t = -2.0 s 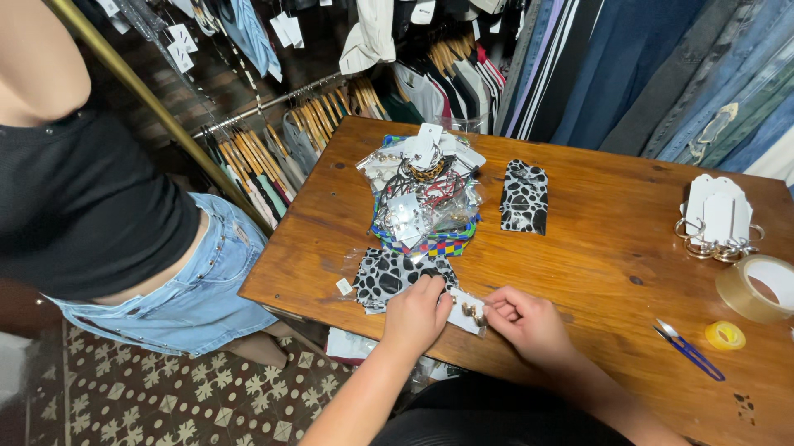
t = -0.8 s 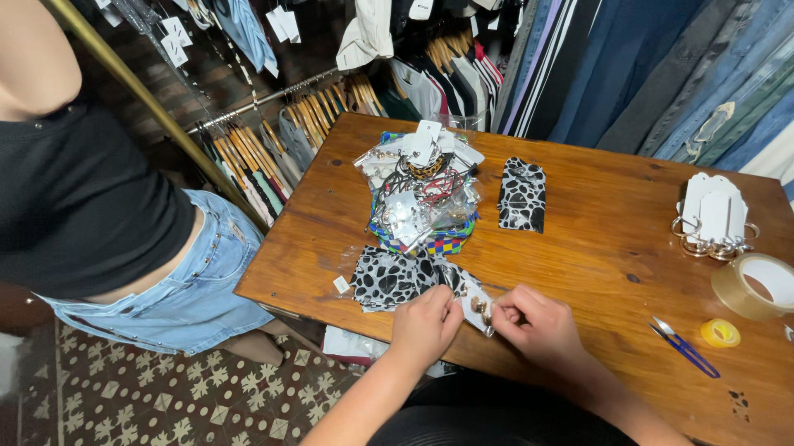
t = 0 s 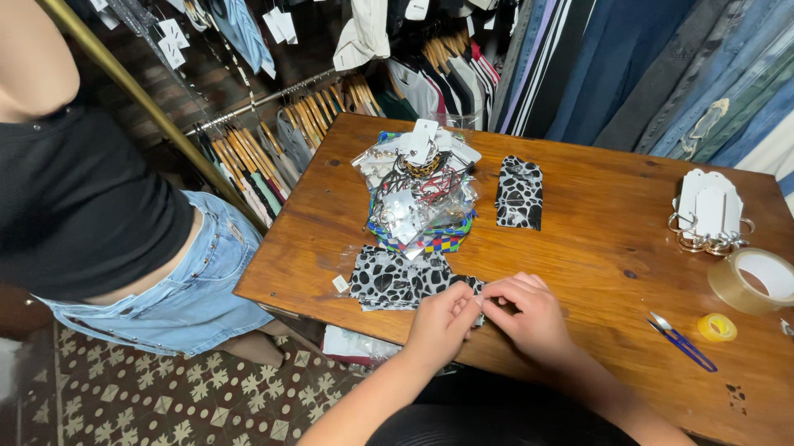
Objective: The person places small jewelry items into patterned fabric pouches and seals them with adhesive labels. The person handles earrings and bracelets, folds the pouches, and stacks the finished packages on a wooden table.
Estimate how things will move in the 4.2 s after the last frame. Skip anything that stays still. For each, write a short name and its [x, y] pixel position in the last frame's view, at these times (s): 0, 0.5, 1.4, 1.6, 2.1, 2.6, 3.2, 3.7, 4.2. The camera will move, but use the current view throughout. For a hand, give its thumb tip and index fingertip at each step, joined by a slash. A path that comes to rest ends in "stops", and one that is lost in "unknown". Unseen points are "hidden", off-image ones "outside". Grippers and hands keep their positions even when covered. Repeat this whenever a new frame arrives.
black-spotted pouch: [468, 292] [485, 297] [523, 223] [523, 218] [534, 211] stops
earring card in clear sleeve: hidden hidden hidden hidden [452, 198] [460, 198] [492, 256] [489, 266] [489, 268]
left hand: [481, 300]/[475, 316] [462, 290]/[462, 295] [461, 291]/[459, 289] [419, 287]/[418, 285] [425, 279]/[415, 274] [444, 294]/[422, 277] [425, 284]/[421, 289] [428, 283]/[419, 291] [429, 291]/[418, 290]
right hand: [481, 301]/[482, 302] [496, 300]/[502, 297] [540, 193]/[552, 181] [535, 193]/[544, 176] [457, 215]/[458, 190] [481, 196]/[483, 185] [515, 247]/[517, 244] [513, 260]/[515, 258] [513, 262]/[514, 260]

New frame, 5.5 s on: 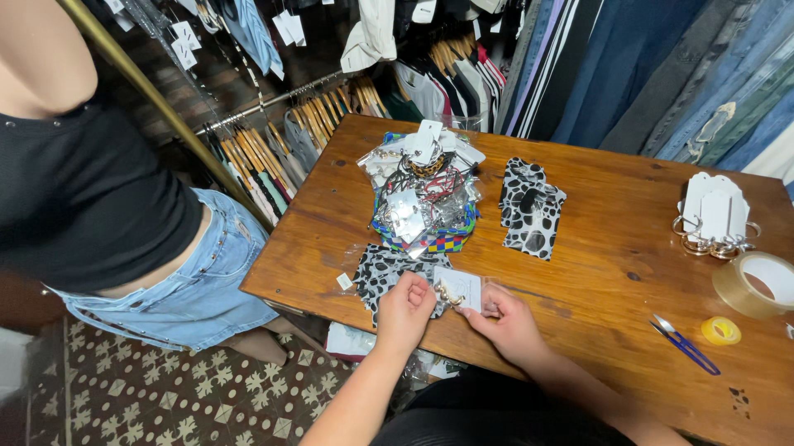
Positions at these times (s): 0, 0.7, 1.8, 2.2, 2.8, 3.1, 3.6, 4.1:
earring card in clear sleeve: [457, 290] [468, 294] [479, 294] [481, 287] [473, 296] [473, 282] hidden hidden
black-spotted pouch: [407, 279] [410, 278] [408, 294] [418, 278] [427, 275] [452, 277] [477, 296] [517, 256]
left hand: [429, 293]/[426, 293] [442, 292]/[440, 293] [458, 305]/[459, 310] [450, 301]/[450, 299] [459, 299]/[461, 293] [466, 302]/[467, 294] [464, 296]/[471, 294] [452, 301]/[459, 285]
right hand: [460, 308]/[481, 314] [471, 314]/[484, 316] [485, 314]/[476, 305] [484, 309]/[479, 306] [470, 315]/[465, 310] [471, 308]/[478, 310] [481, 308]/[484, 309] [542, 236]/[539, 237]

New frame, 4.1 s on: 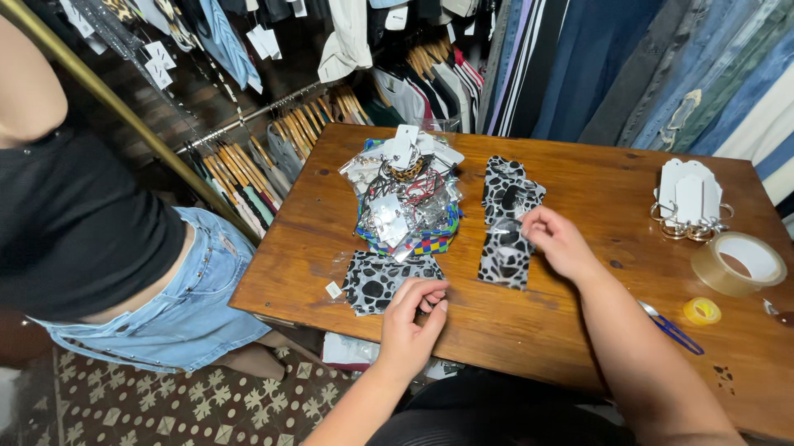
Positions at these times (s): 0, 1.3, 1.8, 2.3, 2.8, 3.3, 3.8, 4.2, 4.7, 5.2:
black-spotted pouch: [505, 254] [511, 226] stops
white card of hoop earrings: [387, 217] [386, 217] [468, 246] [469, 259] [449, 277] [440, 289] [442, 297] [447, 289] [441, 300] [443, 296]
black-spotted pouch: hidden hidden hidden hidden [406, 279] [401, 279] [402, 279] [406, 280] [402, 281] [391, 305]
left hand: [442, 302]/[448, 286] [397, 241]/[370, 196] [436, 292]/[420, 277] [421, 292]/[421, 295] [421, 297]/[419, 295] [412, 297]/[410, 294] [426, 301]/[426, 299] [429, 303]/[430, 301] [409, 293]/[408, 291] [439, 308]/[437, 305]
right hand: [527, 233]/[525, 233] [457, 272]/[453, 253] [481, 261]/[475, 259] [481, 276]/[474, 272] [464, 287]/[460, 287] [457, 295]/[460, 297] [452, 301]/[454, 302] [461, 291]/[464, 293] [458, 300]/[467, 305] [452, 300]/[460, 304]

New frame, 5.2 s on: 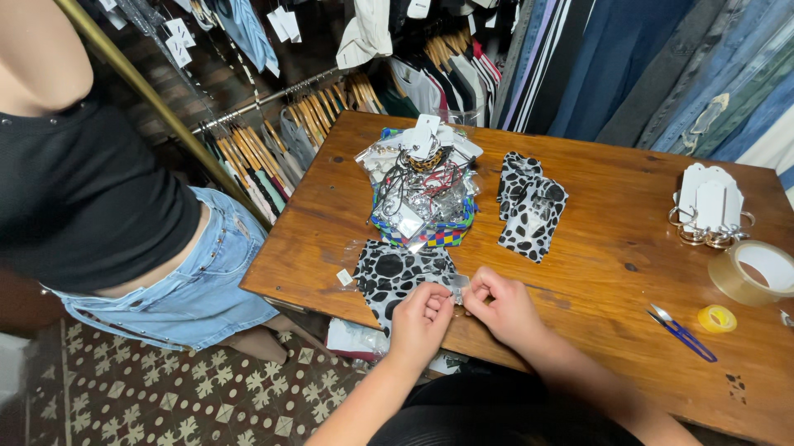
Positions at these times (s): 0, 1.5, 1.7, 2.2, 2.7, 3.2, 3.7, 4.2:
black-spotted pouch: [403, 295] [447, 273] [443, 273] [454, 296] [467, 311] [473, 318] [483, 326] [477, 320]
left hand: [451, 300]/[450, 297] [461, 298]/[459, 299] [467, 298]/[466, 297] [442, 275]/[443, 271] [464, 291]/[469, 279] [470, 295]/[480, 288] [471, 304]/[459, 307] [471, 301]/[455, 305]
right hand: [464, 293]/[472, 298] [469, 286]/[473, 294] [464, 296]/[468, 294] [472, 298]/[469, 294] [489, 289]/[482, 293] [492, 294]/[484, 297] [489, 296]/[491, 306] [495, 289]/[498, 299]

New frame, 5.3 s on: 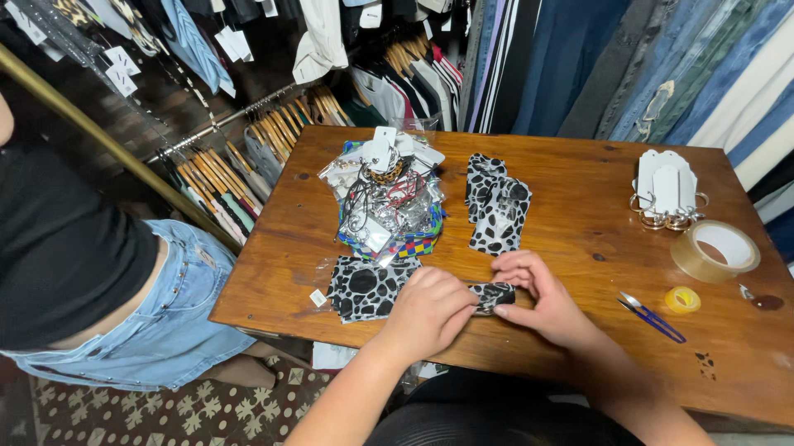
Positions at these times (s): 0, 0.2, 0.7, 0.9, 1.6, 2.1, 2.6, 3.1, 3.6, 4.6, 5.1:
black-spotted pouch: [489, 297] [493, 314] [502, 317] [505, 323] [503, 333] [503, 331] [502, 322] [504, 246] [508, 232] [502, 238] [502, 238]
left hand: [474, 304]/[472, 305] [479, 306]/[468, 308] [484, 315]/[501, 291] [478, 293]/[490, 289] [485, 297]/[493, 289] [489, 307]/[498, 274] [480, 294]/[476, 269] [434, 265]/[441, 263] [396, 276]/[398, 277] [411, 300]/[412, 302] [413, 303]/[414, 303]
right hand: [491, 314]/[498, 279] [490, 311]/[490, 303] [504, 315]/[503, 305] [501, 317]/[501, 311] [495, 323]/[493, 317] [494, 318]/[492, 313] [492, 313]/[495, 312] [516, 236]/[509, 230] [508, 241]/[544, 215] [420, 295]/[418, 293] [420, 294]/[415, 304]

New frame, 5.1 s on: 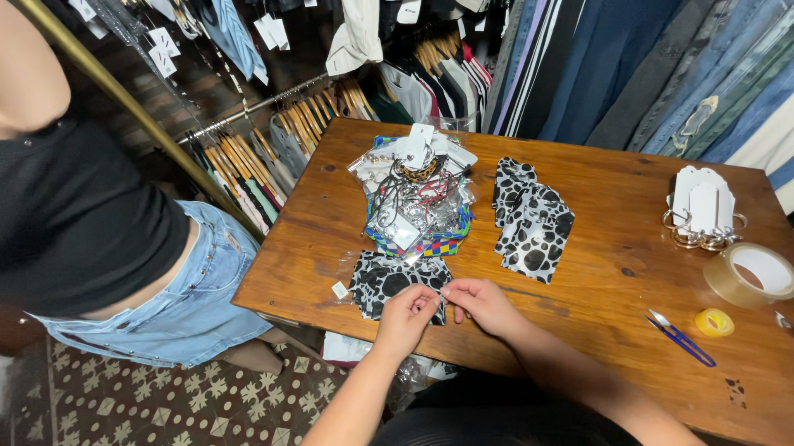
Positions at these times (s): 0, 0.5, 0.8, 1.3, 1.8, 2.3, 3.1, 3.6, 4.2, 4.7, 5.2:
black-spotted pouch: [416, 282] [422, 286] [423, 287] [420, 287] [411, 287] [410, 290] [410, 302] [414, 297] [412, 277] [406, 275] [397, 276]
small clear jewelry packet: [403, 233] [403, 233] [403, 233] [403, 233] [403, 233] [407, 231] [434, 289] [436, 297] [443, 316] [443, 316] [450, 311]
left hand: [437, 302]/[438, 302] [433, 300]/[435, 299] [425, 298]/[427, 300] [429, 308]/[421, 297] [417, 297]/[411, 291] [389, 285]/[389, 285] [412, 288]/[415, 283] [420, 286]/[425, 282] [433, 293]/[441, 289] stops
right hand: [446, 293]/[439, 302] [451, 295]/[442, 299] [449, 301]/[448, 300] [444, 305]/[447, 303] [431, 288]/[431, 272] [424, 236]/[419, 232] [463, 276]/[461, 276] [458, 295]/[451, 297] [464, 321]/[449, 314] [462, 335]/[459, 329] [465, 326]/[467, 326]

